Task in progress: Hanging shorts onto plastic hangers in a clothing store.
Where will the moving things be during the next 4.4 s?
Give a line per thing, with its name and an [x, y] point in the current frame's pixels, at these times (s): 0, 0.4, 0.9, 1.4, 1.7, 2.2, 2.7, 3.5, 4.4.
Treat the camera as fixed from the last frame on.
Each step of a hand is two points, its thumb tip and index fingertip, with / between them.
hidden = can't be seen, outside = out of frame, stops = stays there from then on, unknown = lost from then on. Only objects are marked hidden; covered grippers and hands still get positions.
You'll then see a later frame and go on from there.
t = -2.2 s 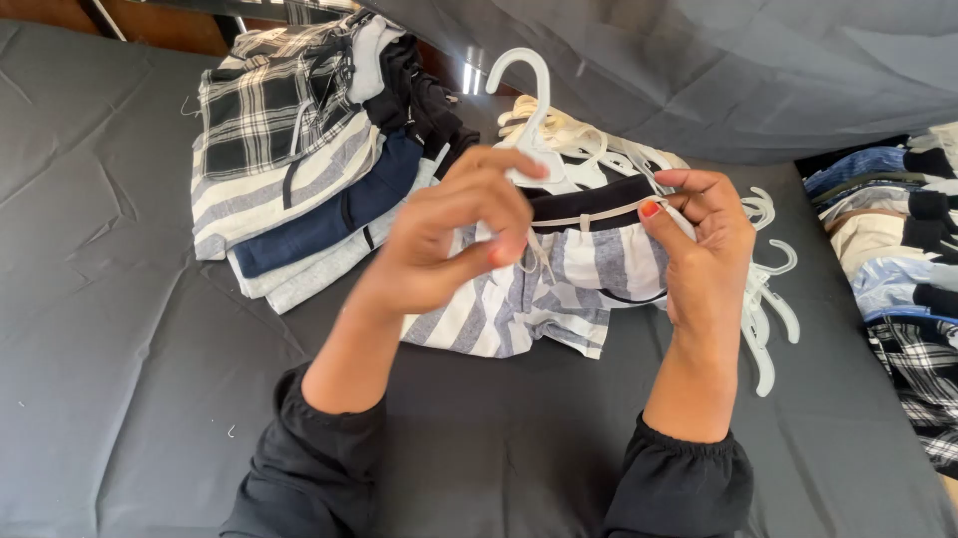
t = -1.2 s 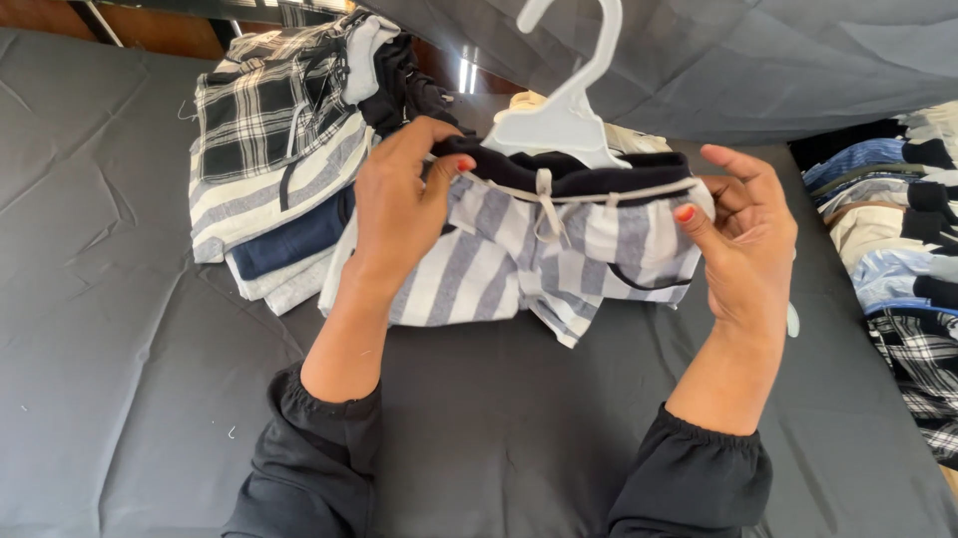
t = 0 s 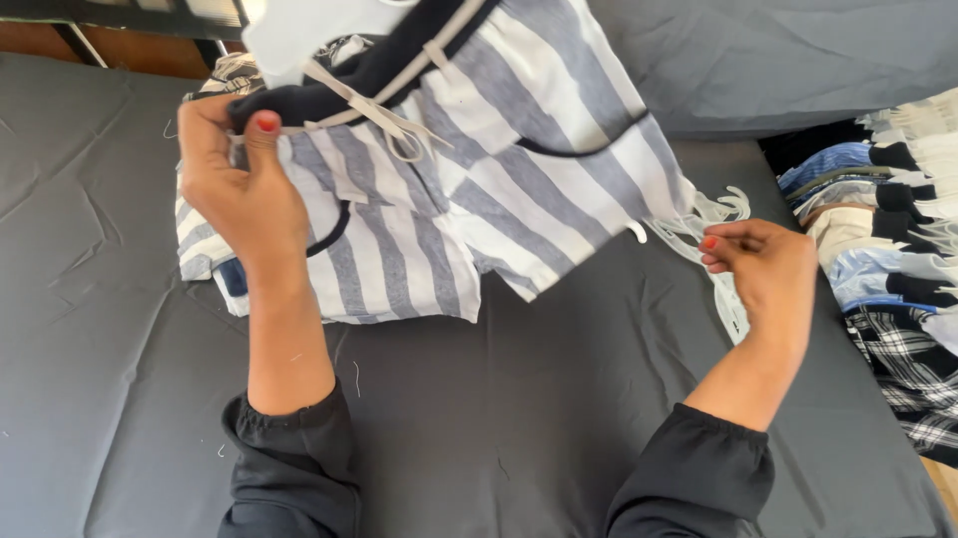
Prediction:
grey and white striped shorts: [442, 179] [412, 179] [467, 186] [514, 242] [548, 239] [612, 175] [617, 205] [739, 233] hidden
white plastic hanger: [314, 21] [373, 40] [424, 52] [560, 140] [619, 143] [796, 91] [768, 95] [877, 80] hidden
left hand: [259, 99]/[254, 116] [287, 118]/[292, 117] [337, 113]/[335, 115] [437, 168]/[448, 164] [466, 179]/[450, 142] [430, 180]/[417, 195] [445, 167]/[426, 197] [537, 202]/[540, 198] [588, 257]/[597, 237]
right hand: [707, 242]/[706, 234] [653, 285]/[634, 287] [623, 242]/[625, 248] [635, 205]/[681, 151] [685, 189]/[702, 187] [797, 187]/[809, 204] [793, 199]/[820, 204] [932, 200]/[957, 232] unknown

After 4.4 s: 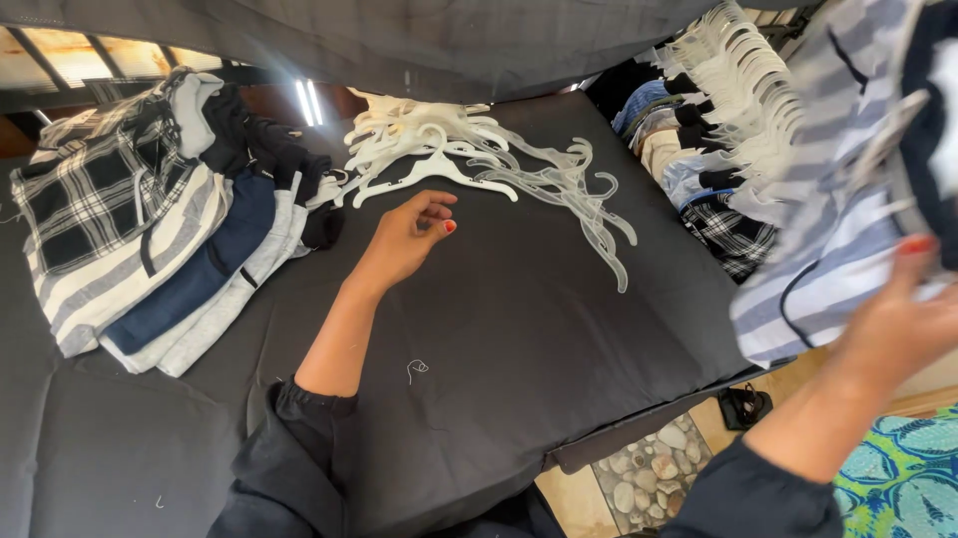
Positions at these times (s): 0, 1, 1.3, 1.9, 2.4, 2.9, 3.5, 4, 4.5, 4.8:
grey and white striped shorts: hidden [802, 301] [830, 283] [849, 232] [837, 239] [812, 235] [811, 243] [810, 200] [807, 195] [722, 219]
white plastic hanger: hidden [850, 207] [847, 186] [836, 169] [819, 157] [805, 161] [795, 143] [778, 107] [771, 101] [766, 140]
left hand: [450, 225]/[456, 206] [530, 288]/[540, 268] [597, 308]/[610, 281] [607, 323]/[612, 290] [608, 319]/[612, 284] [604, 320]/[610, 285] [603, 319]/[611, 285] [605, 321]/[615, 288] [604, 321]/[614, 291] [616, 315]/[632, 287]

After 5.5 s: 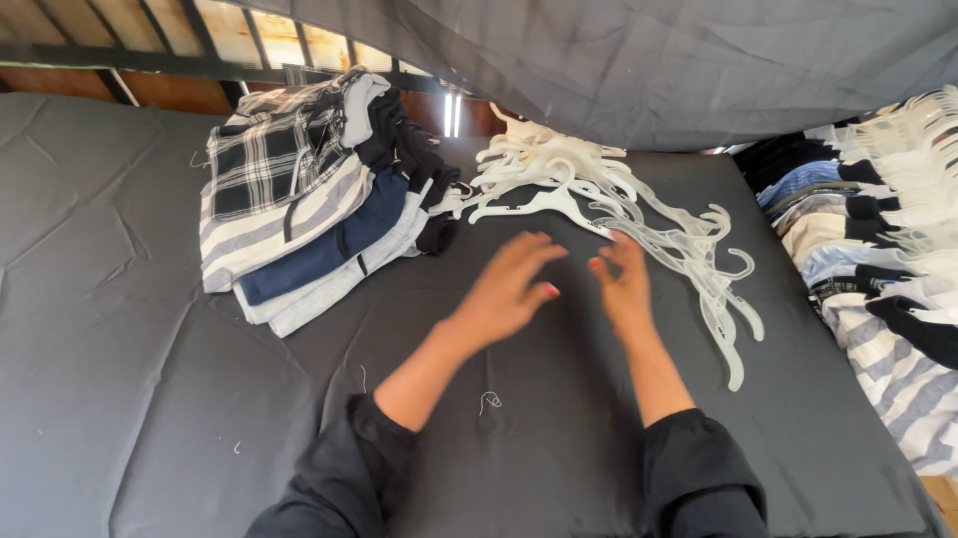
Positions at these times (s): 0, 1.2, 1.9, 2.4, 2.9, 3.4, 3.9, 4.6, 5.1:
black and white plaid shorts: [277, 149] [307, 111] [493, 287] [505, 297] [508, 304] stops
left hand: [558, 288]/[562, 250] [326, 166]/[325, 163] [526, 305]/[546, 281] [463, 303]/[466, 270] [488, 348]/[487, 311] [471, 311]/[468, 266] [470, 312]/[477, 277] [470, 312]/[475, 282] [442, 282]/[452, 266]
right hand: [595, 258]/[616, 234] [539, 272]/[531, 266] [558, 274]/[573, 240] [546, 289]/[561, 256] [574, 296]/[569, 272] [506, 311]/[499, 297] [498, 286]/[497, 282] [515, 282]/[517, 285] [462, 332]/[469, 282]

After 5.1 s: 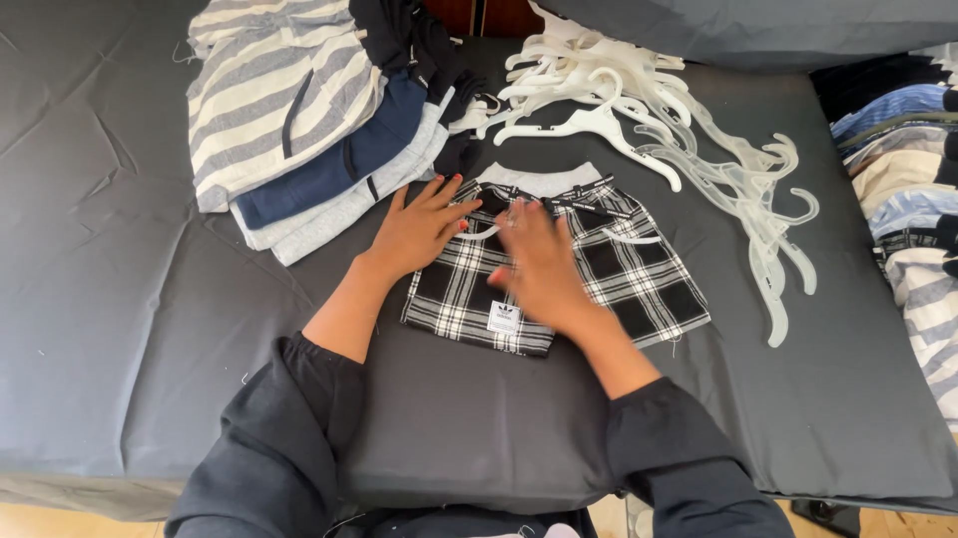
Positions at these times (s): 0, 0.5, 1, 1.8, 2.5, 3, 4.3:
left hand: [465, 222]/[476, 204] [436, 194]/[456, 170] [440, 214]/[455, 181] [443, 220]/[455, 176] [521, 260]/[517, 207] [520, 272]/[516, 223] [511, 269]/[510, 223]
right hand: [487, 280]/[495, 224] [457, 270]/[469, 223] [448, 307]/[440, 304] [428, 294]/[426, 253] [525, 264]/[531, 210] [636, 298]/[642, 252] [630, 375]/[624, 386]

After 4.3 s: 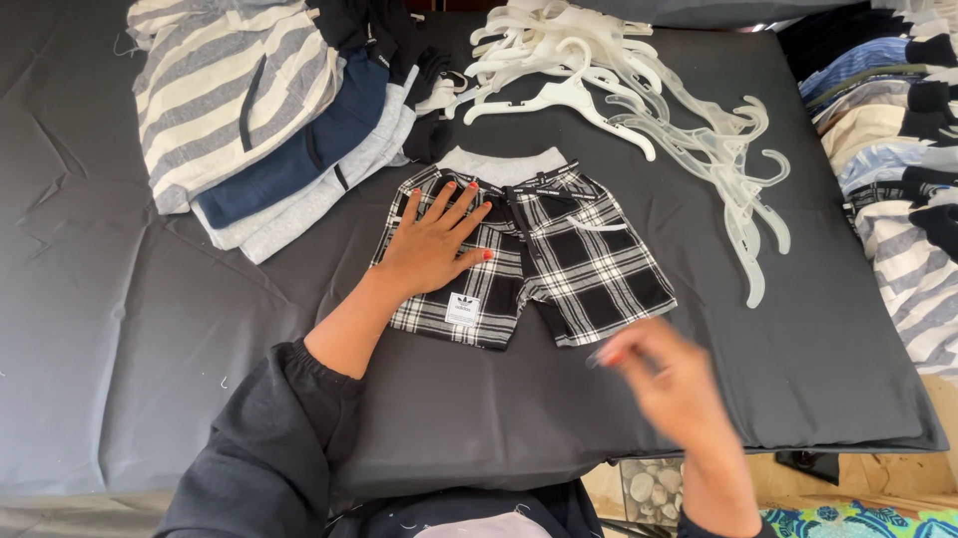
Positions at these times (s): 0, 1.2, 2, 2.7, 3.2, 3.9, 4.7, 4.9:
left hand: [491, 251]/[487, 204] [490, 254]/[483, 202] [501, 199]/[502, 185] [496, 196]/[498, 192] [495, 188]/[493, 187] [498, 199]/[493, 199] stops
right hand: [613, 351]/[607, 363] [527, 192]/[530, 182] [556, 168]/[529, 177] [535, 191]/[541, 194] [547, 174]/[547, 189] [541, 181]/[541, 189] [508, 203]/[515, 201] [514, 197]/[519, 198]

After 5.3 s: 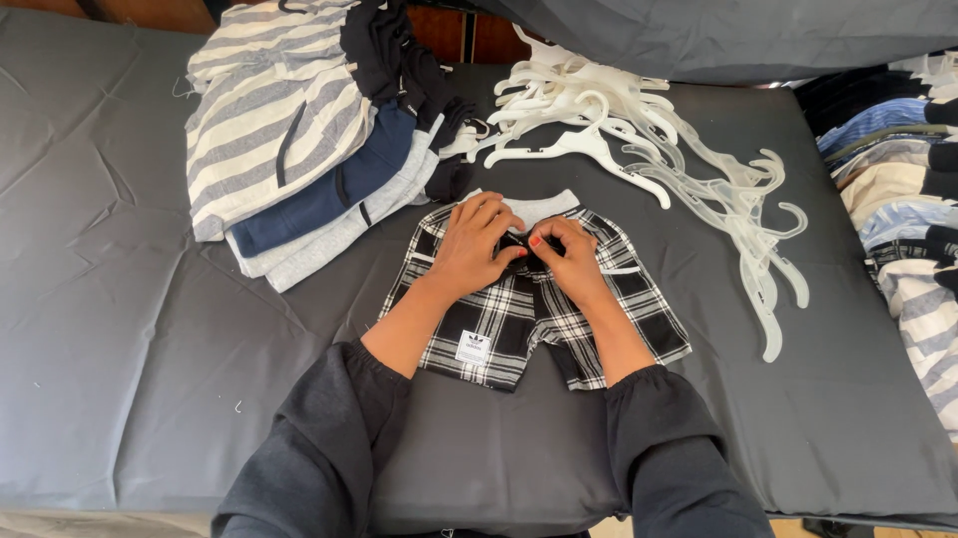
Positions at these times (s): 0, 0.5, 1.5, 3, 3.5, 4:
left hand: [523, 249]/[520, 235] [514, 237]/[508, 236] [501, 233]/[510, 201] [514, 223]/[511, 216] [502, 201]/[503, 198] [499, 203]/[502, 205]
right hand: [531, 238]/[534, 243] [554, 228]/[563, 256] [611, 204]/[602, 224] [640, 207]/[614, 228] [605, 234]/[589, 220] [526, 308]/[501, 295]

